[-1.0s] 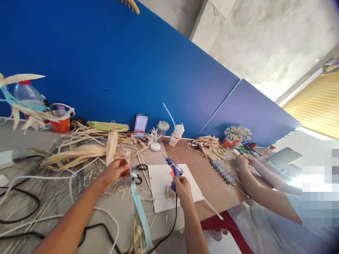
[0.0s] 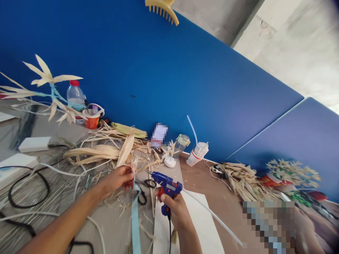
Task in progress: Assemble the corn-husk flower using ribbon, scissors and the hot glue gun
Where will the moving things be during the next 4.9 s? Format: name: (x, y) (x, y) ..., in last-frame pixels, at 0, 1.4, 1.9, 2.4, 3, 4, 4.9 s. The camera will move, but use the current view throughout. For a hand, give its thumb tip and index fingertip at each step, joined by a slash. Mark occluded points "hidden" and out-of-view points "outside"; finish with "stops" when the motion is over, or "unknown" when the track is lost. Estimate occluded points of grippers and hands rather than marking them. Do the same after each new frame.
blue hot glue gun: (168, 185) hidden hidden (157, 189) (156, 189) stops
light blue ribbon: (135, 217) (134, 221) (134, 221) (134, 222) (135, 223) (136, 225) (135, 226)

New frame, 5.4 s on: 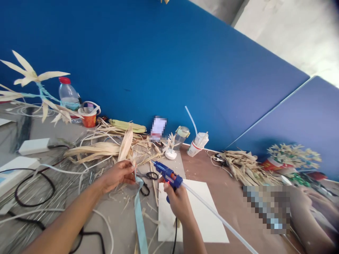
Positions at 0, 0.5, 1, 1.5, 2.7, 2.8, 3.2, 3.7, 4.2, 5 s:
blue hot glue gun: (170, 176) (191, 191) (183, 196) stops
light blue ribbon: (139, 214) (139, 218) (139, 219) (138, 218) (143, 225) (143, 227) (143, 229) (144, 231) (144, 230) (146, 228)
left hand: (137, 167)/(135, 169) (139, 169)/(138, 170) (138, 170)/(138, 171) (139, 171)/(138, 172) (140, 171)/(139, 173) (140, 172)/(139, 174) (139, 170)/(137, 173) (140, 169)/(138, 171) (139, 171)/(136, 171) (143, 175)/(141, 175)
right hand: (165, 182)/(161, 181) (195, 188)/(187, 204) (188, 199)/(195, 221) (143, 182)/(141, 170) (141, 179)/(144, 187) (140, 182)/(143, 187) (140, 185)/(138, 188) (140, 187)/(136, 190) (140, 188)/(136, 191) (143, 186)/(139, 188)

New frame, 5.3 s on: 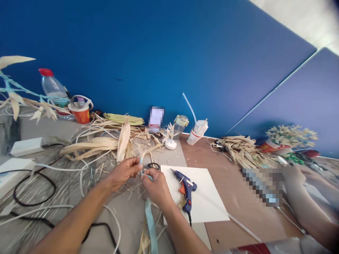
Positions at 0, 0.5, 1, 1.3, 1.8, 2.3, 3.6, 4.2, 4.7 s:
corn-husk flower on thin stem: (141, 157) (139, 159) (139, 158) (138, 157) (147, 154) (139, 159) stops
left hand: (145, 166)/(141, 169) (140, 164)/(144, 166) (141, 163)/(140, 167) (142, 164)/(140, 165) (139, 159)/(145, 160) (142, 165)/(141, 166) (139, 167)/(140, 169) (141, 166)/(139, 171) (142, 164)/(141, 168)
right hand: (145, 177)/(142, 180) (142, 179)/(143, 181) (145, 178)/(143, 180) (145, 176)/(143, 180) (150, 174)/(148, 176) (144, 177)/(145, 179) (141, 182)/(142, 181) (141, 181)/(142, 181) (143, 178)/(146, 178)

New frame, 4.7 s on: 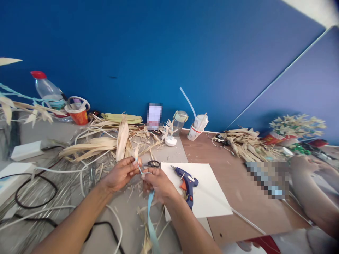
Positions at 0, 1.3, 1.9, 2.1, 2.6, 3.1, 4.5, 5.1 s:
left hand: (140, 162)/(140, 166) (139, 159)/(144, 159) (139, 164)/(140, 164) (141, 163)/(138, 165) (140, 158)/(137, 161) (138, 159)/(136, 161) (143, 166)/(142, 172) (141, 161)/(142, 164)

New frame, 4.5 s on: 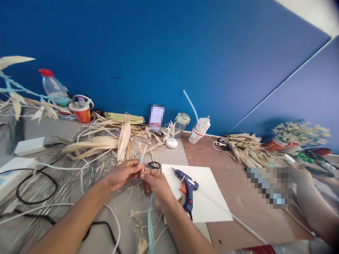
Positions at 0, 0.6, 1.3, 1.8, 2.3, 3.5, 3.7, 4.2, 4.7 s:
light blue ribbon: (150, 212) (150, 208) (151, 209) (150, 207) (152, 207) (151, 209) (155, 208) (160, 185) (162, 187)
left hand: (144, 167)/(143, 172) (142, 162)/(143, 164) (147, 169)/(148, 170) (146, 167)/(148, 169) (145, 165)/(142, 172) (146, 166)/(142, 171) (144, 163)/(141, 167) (145, 163)/(142, 165) (146, 164)/(145, 166)
right hand: (141, 174)/(144, 178) (142, 173)/(145, 177) (139, 177)/(143, 180) (142, 175)/(145, 177) (141, 175)/(142, 179) (144, 172)/(144, 175) (145, 169)/(147, 172) (166, 189)/(160, 187) (182, 139)/(178, 138)

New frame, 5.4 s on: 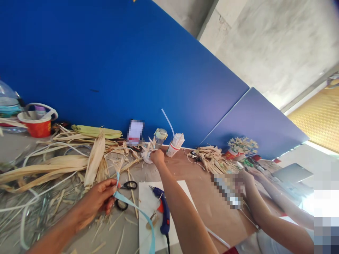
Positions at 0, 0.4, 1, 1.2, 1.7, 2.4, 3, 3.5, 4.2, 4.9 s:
blue hot glue gun: (162, 199) (162, 199) (162, 199) (162, 199) (162, 199) (162, 199) (162, 199) (162, 199) (166, 200) (177, 195)
light blue ribbon: (139, 210) (141, 211) (142, 212) (144, 214) (121, 197) (121, 194) (120, 193) (133, 221) (135, 223) (130, 219)
corn-husk leaf sprig: (153, 145) (160, 142) (156, 159) (141, 174) (134, 179) (134, 178) (134, 178) (131, 178) (132, 174) (131, 172)
left hand: (120, 185)/(119, 189) (121, 185)/(120, 189) (122, 187)/(119, 188) (122, 188)/(120, 188) (123, 188)/(121, 189) (122, 188)/(121, 187) (122, 188)/(121, 187) (121, 186)/(120, 185) (120, 185)/(118, 181) (118, 185)/(117, 180)
right hand: (153, 153)/(152, 153) (160, 149)/(158, 149) (148, 166)/(149, 163) (130, 184)/(130, 183) (125, 189)/(125, 188) (125, 188)/(126, 188) (122, 191)/(122, 188) (123, 197)/(123, 190) (165, 210)/(168, 215) (182, 200)/(169, 197)

